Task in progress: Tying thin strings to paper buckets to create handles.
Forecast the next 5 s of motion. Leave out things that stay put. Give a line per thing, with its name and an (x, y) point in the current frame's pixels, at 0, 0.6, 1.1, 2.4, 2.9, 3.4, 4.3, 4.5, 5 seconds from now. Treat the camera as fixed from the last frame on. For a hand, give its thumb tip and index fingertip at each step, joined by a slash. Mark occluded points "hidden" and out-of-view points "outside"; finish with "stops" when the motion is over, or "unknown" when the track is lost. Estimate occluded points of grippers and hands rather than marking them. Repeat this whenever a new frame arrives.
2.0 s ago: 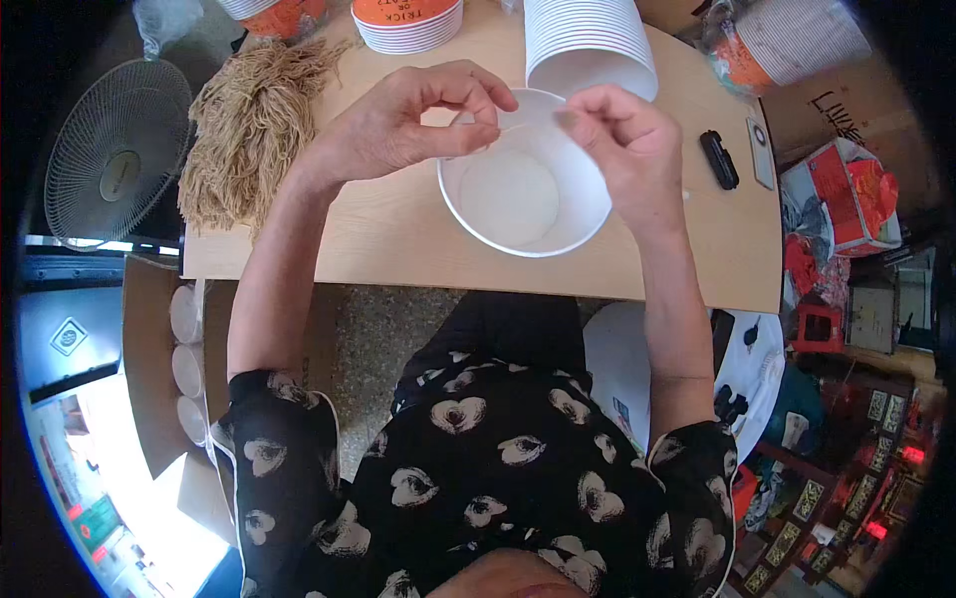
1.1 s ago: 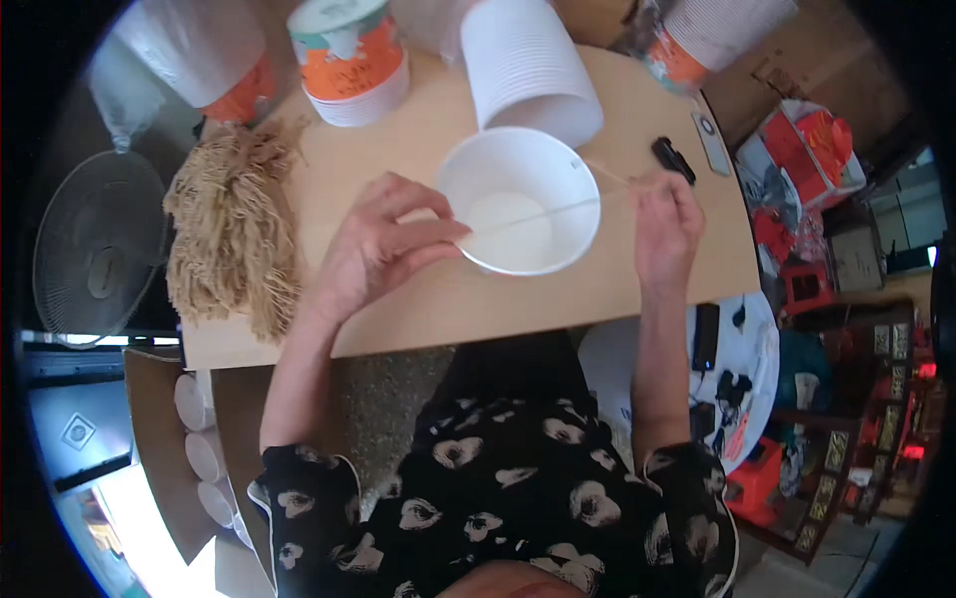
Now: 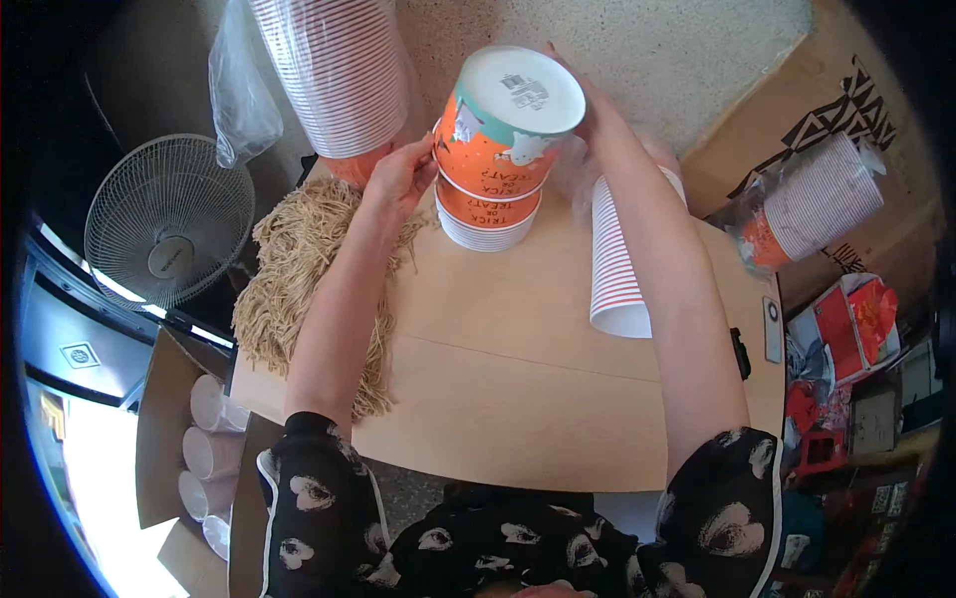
orange Halloween paper bucket: (505, 123) (475, 161) (479, 194) stops
orange Halloween paper bucket: (627, 318) (627, 318) (627, 318) (565, 378) (556, 388) stops
thin tan string: hidden hidden hidden (383, 372) (428, 434) (515, 481) (570, 504) (574, 507) (595, 521)
left hand: (427, 134)/(433, 139) (421, 194)/(420, 172) (586, 316)/(576, 299) (389, 389)/(382, 383) (451, 449)/(449, 445) (498, 522)/(499, 523) (556, 527)/(561, 518) (547, 515)/(550, 507) (522, 420)/(526, 402)
right hand: (546, 44)/(516, 64) (523, 114)/(513, 119) (706, 278)/(713, 269) (626, 378)/(629, 367) (559, 483)/(547, 470) (528, 520)/(530, 517) (567, 527)/(572, 517) (577, 520)/(576, 515) (615, 496)/(613, 491)

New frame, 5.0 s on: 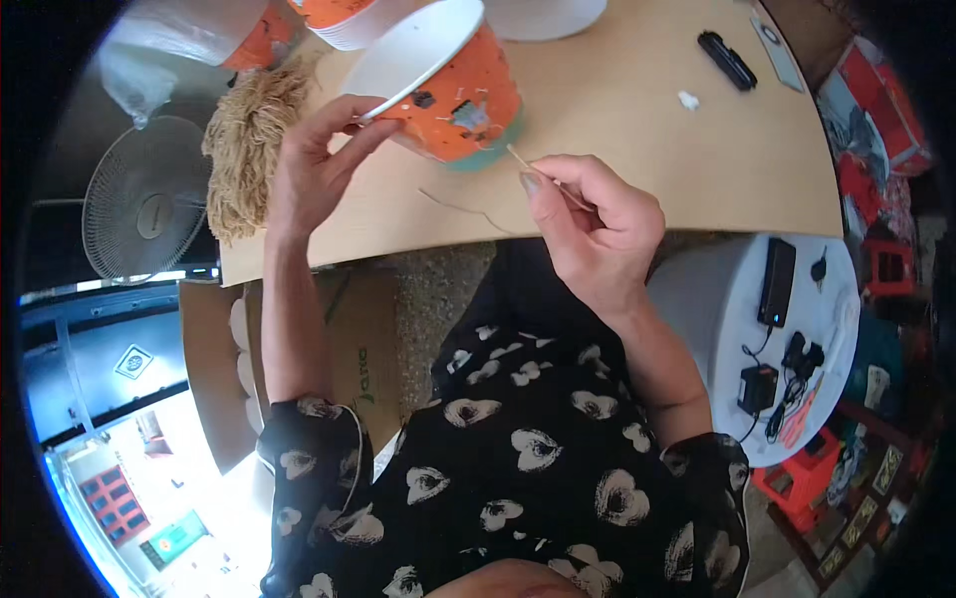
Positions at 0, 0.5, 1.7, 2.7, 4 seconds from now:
orange Halloween paper bucket: (441, 87) (417, 70) (434, 71) (403, 57) (403, 57)
thin tan string: (515, 229) (488, 208) (522, 214) (522, 86) (539, 84)
left hand: (392, 127)/(395, 109) (424, 115)/(416, 98) (460, 106)/(480, 76) (536, 136)/(546, 18) (525, 62)/(547, 103)
right hand: (532, 181)/(528, 173) (465, 124)/(473, 134) (513, 132)/(511, 134) (533, 91)/(529, 86) (577, 71)/(571, 71)

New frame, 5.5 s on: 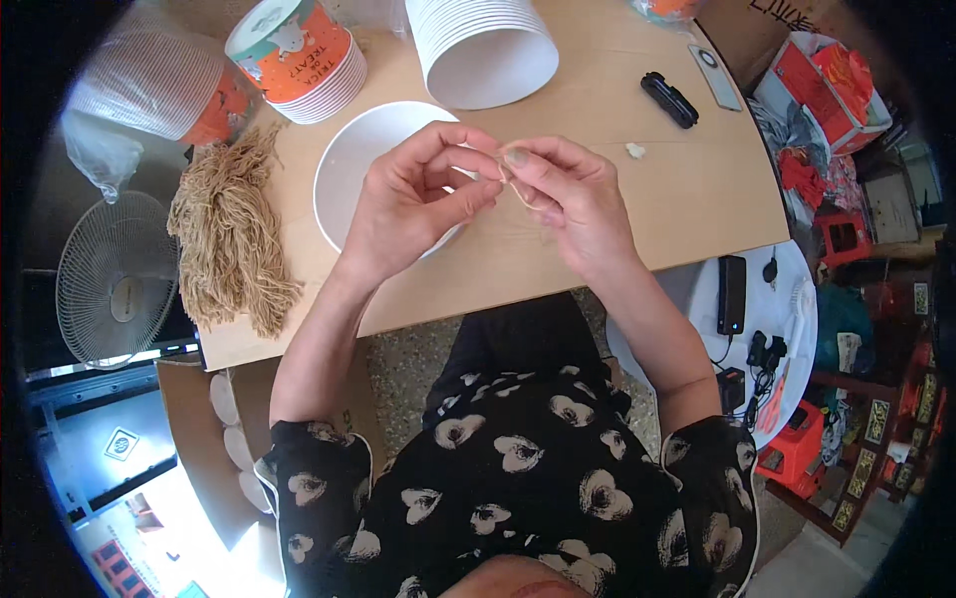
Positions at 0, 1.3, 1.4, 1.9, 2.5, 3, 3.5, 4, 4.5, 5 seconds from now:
thin tan string: (508, 176) (508, 176) (503, 177) (500, 179) (496, 177) (495, 187) (496, 194) (497, 195) (497, 199) (518, 195)
left hand: (491, 190)/(495, 150) (481, 179)/(483, 181) (480, 182)/(482, 182) (485, 186)/(489, 184) (480, 189)/(490, 165) (479, 176)/(495, 152) (476, 178)/(490, 137) (468, 202)/(483, 144) (471, 199)/(480, 146) (512, 191)/(527, 202)
right hand: (519, 158)/(506, 152) (534, 142)/(523, 128) (528, 148)/(521, 129) (518, 183)/(509, 175) (505, 174)/(500, 172) (523, 173)/(505, 161) (518, 204)/(485, 178) (531, 190)/(510, 167) (513, 207)/(499, 203) (547, 182)/(539, 173)

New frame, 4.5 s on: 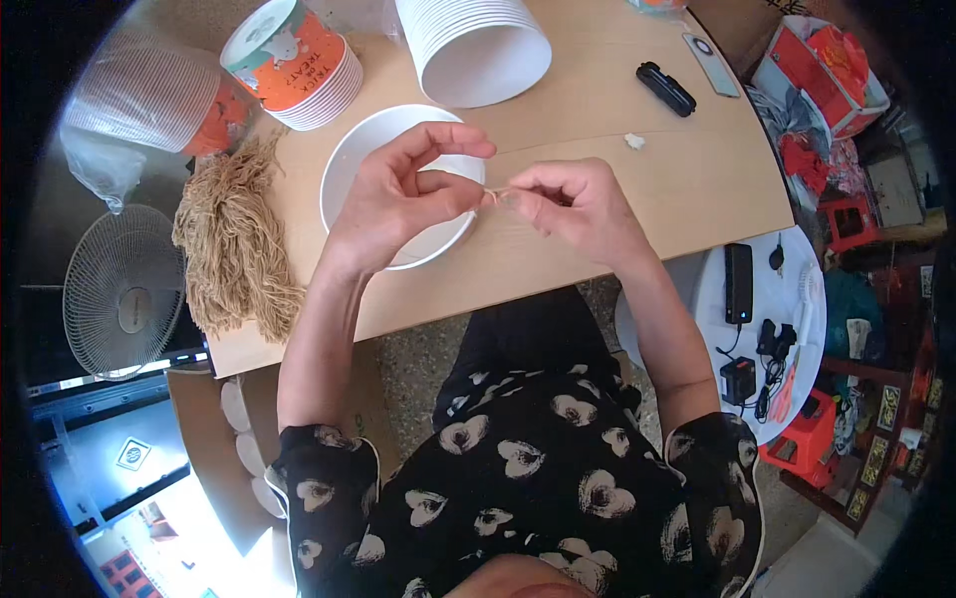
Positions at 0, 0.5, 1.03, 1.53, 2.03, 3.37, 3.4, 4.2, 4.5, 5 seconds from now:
thin tan string: (496, 194) (516, 189) (526, 174) (522, 175) (510, 170) (493, 164) (495, 163) (518, 167) (517, 187) (523, 171)
left hand: (470, 195)/(477, 142) (511, 185)/(526, 196) (505, 183)/(520, 190) (499, 190)/(512, 181) (494, 181)/(499, 156) (477, 172)/(487, 178) (476, 170)/(488, 176) (504, 180)/(509, 170) (497, 182)/(501, 155) (500, 181)/(497, 150)
right hand: (513, 201)/(499, 198) (545, 174)/(537, 166) (548, 166)/(545, 160) (540, 163)/(536, 160) (516, 159)/(511, 166) (523, 150)/(522, 129) (524, 153)/(525, 133) (527, 170)/(528, 160) (549, 152)/(539, 135) (547, 161)/(537, 152)

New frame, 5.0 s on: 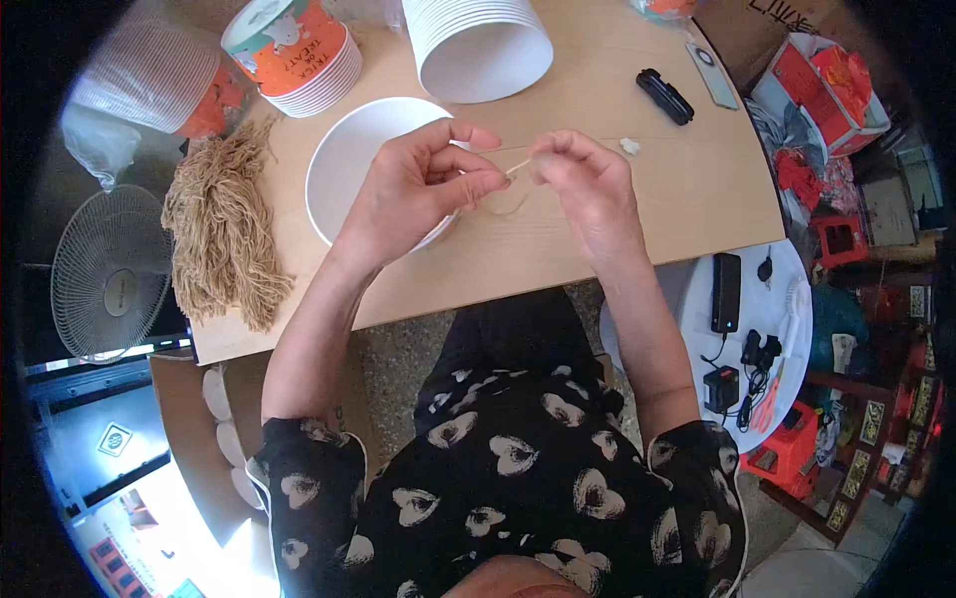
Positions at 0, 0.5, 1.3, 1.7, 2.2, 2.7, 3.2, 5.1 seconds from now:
left hand: (494, 178)/(492, 147) (496, 178)/(497, 142) (499, 166)/(513, 179) (495, 175)/(508, 170) (491, 175)/(501, 150) (493, 168)/(501, 137) (483, 170)/(490, 159) (495, 180)/(497, 166)
right hand: (542, 161)/(532, 152) (540, 178)/(541, 164) (553, 154)/(551, 164) (543, 155)/(542, 156) (538, 145)/(534, 144) (516, 153)/(518, 163) (521, 177)/(524, 180) (513, 175)/(513, 172)

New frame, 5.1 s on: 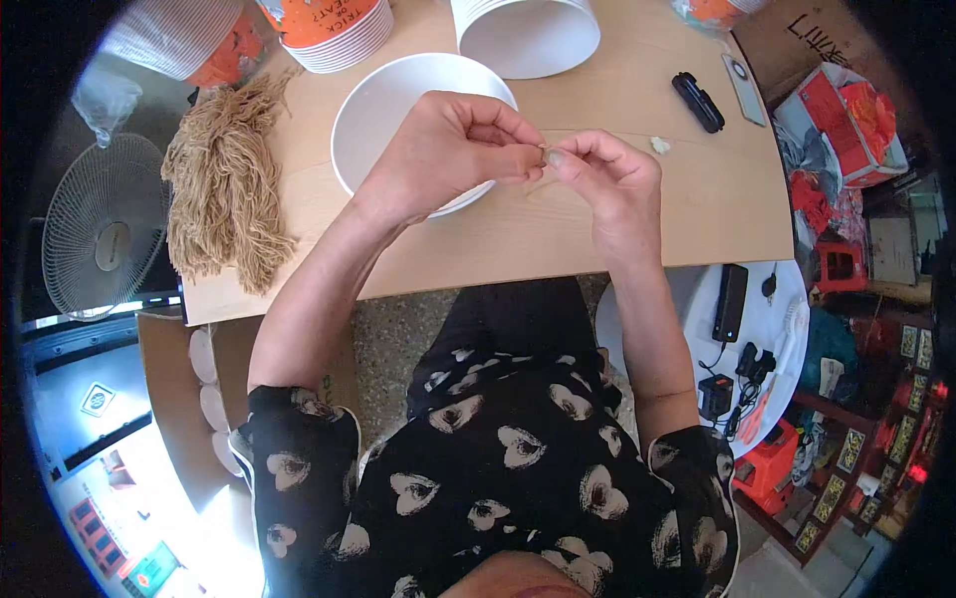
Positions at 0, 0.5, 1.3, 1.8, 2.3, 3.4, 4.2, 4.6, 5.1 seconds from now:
thin tan string: (544, 155) (547, 156) (551, 150) (549, 151) (551, 149) (583, 174) (577, 157) (563, 153) (567, 153)
left hand: (533, 159)/(534, 146) (537, 170)/(536, 147) (536, 148)/(538, 141) (539, 148)/(541, 131) (533, 146)/(529, 130) (579, 153)/(578, 184) (564, 165)/(575, 132) (554, 163)/(563, 134) (543, 163)/(547, 159)
right hand: (552, 157)/(550, 154) (561, 150)/(555, 146) (568, 151)/(556, 146) (561, 149)/(553, 139) (569, 159)/(559, 136) (610, 166)/(606, 172) (596, 148)/(590, 153) (573, 154)/(571, 163) (595, 128)/(582, 134)

